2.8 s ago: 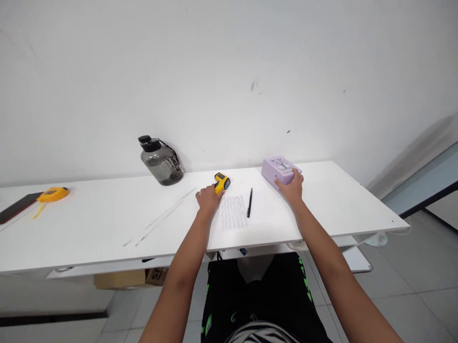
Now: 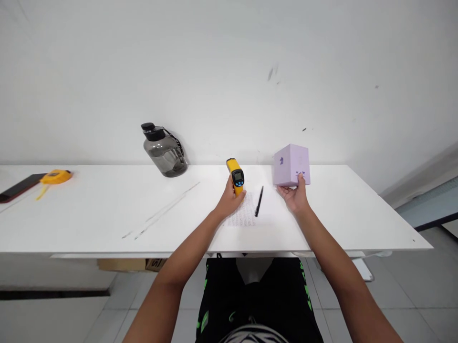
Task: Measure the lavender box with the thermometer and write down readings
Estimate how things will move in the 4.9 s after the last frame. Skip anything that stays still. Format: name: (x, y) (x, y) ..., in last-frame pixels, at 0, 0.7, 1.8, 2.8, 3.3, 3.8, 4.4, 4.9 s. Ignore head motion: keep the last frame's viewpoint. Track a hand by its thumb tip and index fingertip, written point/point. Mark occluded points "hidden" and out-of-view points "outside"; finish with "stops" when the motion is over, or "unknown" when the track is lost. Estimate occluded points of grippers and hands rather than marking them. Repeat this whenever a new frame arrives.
yellow infrared thermometer: (236, 176) (242, 181) (246, 181) (246, 181) (230, 175) (220, 177) (217, 182) (216, 185)
lavender box: (291, 166) (292, 165) (292, 165) (292, 165) (298, 166) (295, 164) (286, 174) (287, 175)
left hand: (245, 191)/(239, 178) (251, 196)/(246, 184) (253, 200)/(246, 182) (253, 199)/(248, 185) (239, 185)/(228, 177) (226, 187)/(215, 181) (218, 179)/(213, 180) (250, 207)/(249, 195)
right hand: (300, 173)/(291, 175) (302, 172)/(291, 175) (303, 173)/(291, 175) (303, 172)/(290, 175) (308, 175)/(294, 177) (290, 177)/(310, 172) (278, 184)/(301, 171) (263, 204)/(259, 204)

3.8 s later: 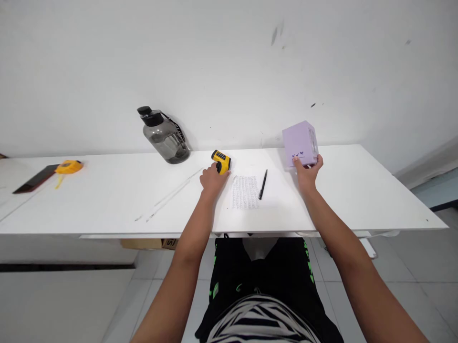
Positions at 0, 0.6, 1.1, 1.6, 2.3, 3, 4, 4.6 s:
yellow infrared thermometer: (222, 162) (219, 167) (217, 170) stops
lavender box: (301, 145) (290, 155) stops
black pen: (263, 185) (263, 185) (263, 185) (265, 193) (281, 190) stops
left hand: (229, 172)/(218, 166) (220, 163)/(215, 165) (253, 190)/(252, 179) (253, 191)/(251, 179) unknown
right hand: (295, 158)/(317, 153) (282, 167)/(307, 153) (267, 187)/(262, 188) (265, 193)/(268, 190) (262, 189)/(265, 199) (262, 192)/(267, 204) stops

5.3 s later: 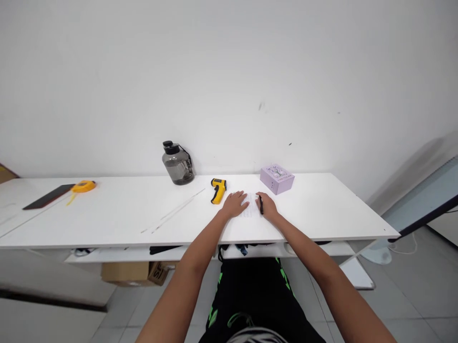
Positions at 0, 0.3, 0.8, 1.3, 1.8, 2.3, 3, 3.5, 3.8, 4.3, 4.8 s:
yellow infrared thermometer: (219, 190) (219, 190) (219, 185) (226, 178) (240, 183) stops
lavender box: (276, 178) (276, 178) (275, 177) (273, 170) (260, 170) stops
black pen: (260, 204) (252, 195) stops
left hand: (249, 202)/(247, 195) (246, 194)/(246, 190) (227, 193)/(217, 191) (223, 176)/(228, 177) (242, 186)/(245, 182) stops
right hand: (258, 199)/(255, 196) (258, 193)/(251, 187) (270, 181)/(291, 172) (280, 171)/(284, 173) (271, 174)/(264, 173) (270, 174)/(264, 175) (270, 175)/(263, 176) stops

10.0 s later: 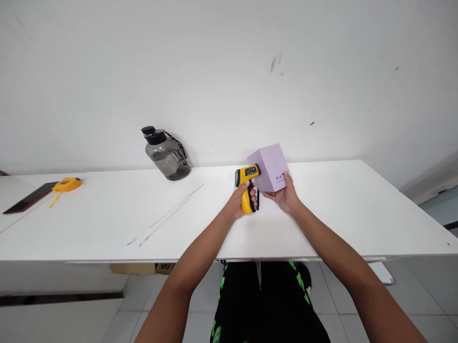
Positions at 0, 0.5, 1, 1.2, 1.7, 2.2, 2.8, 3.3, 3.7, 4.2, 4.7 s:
yellow infrared thermometer: (245, 186) (246, 185) (247, 184) (244, 179) (244, 181) (236, 182) (229, 190) stops
lavender box: (268, 168) (268, 167) (279, 163) (296, 157) (290, 169) stops
black pen: (258, 198) (258, 198) (258, 198) (258, 198) (258, 198) (258, 198) (258, 198) (269, 200) (281, 199) (278, 199) (274, 195)
left hand: (252, 179)/(254, 185) (256, 189)/(254, 186) (255, 189)/(252, 184) (252, 188)/(247, 183) (241, 193)/(238, 185) (244, 189)/(231, 183) (246, 189)/(237, 175) (254, 189)/(253, 183) (253, 189)/(250, 179) (250, 191)/(247, 181) (253, 192)/(250, 183)
right hand: (285, 170)/(271, 172) (283, 170)/(271, 172) (291, 166)/(292, 164) (297, 166)/(318, 158) (284, 175)/(305, 163) (283, 176)/(304, 164) (270, 192)/(261, 194) (268, 191)/(262, 190) (265, 186)/(263, 198) (260, 190)/(261, 200) (259, 194)/(266, 204)

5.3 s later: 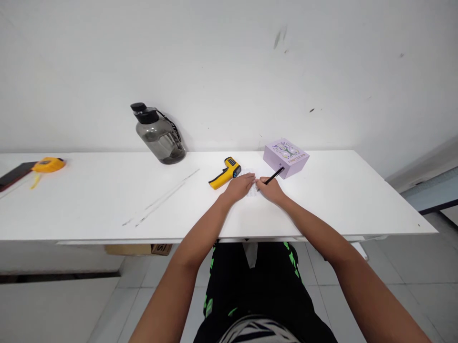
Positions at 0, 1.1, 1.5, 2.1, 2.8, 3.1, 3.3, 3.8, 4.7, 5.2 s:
left hand: (253, 181)/(256, 178) (253, 181)/(257, 178) (253, 182)/(257, 179) (253, 182)/(257, 179) (257, 180)/(259, 180) (251, 169)/(257, 172) (239, 162)/(254, 169) (244, 168)/(260, 178) (246, 170)/(259, 177) (247, 171)/(258, 177)
right hand: (256, 181)/(261, 189) (256, 181)/(263, 189) (257, 181)/(265, 188) (257, 181)/(266, 188) (263, 172)/(262, 169) (269, 171)/(266, 166) (273, 168)/(269, 162) (270, 165)/(271, 158) (262, 174)/(265, 159) (261, 175)/(266, 156)

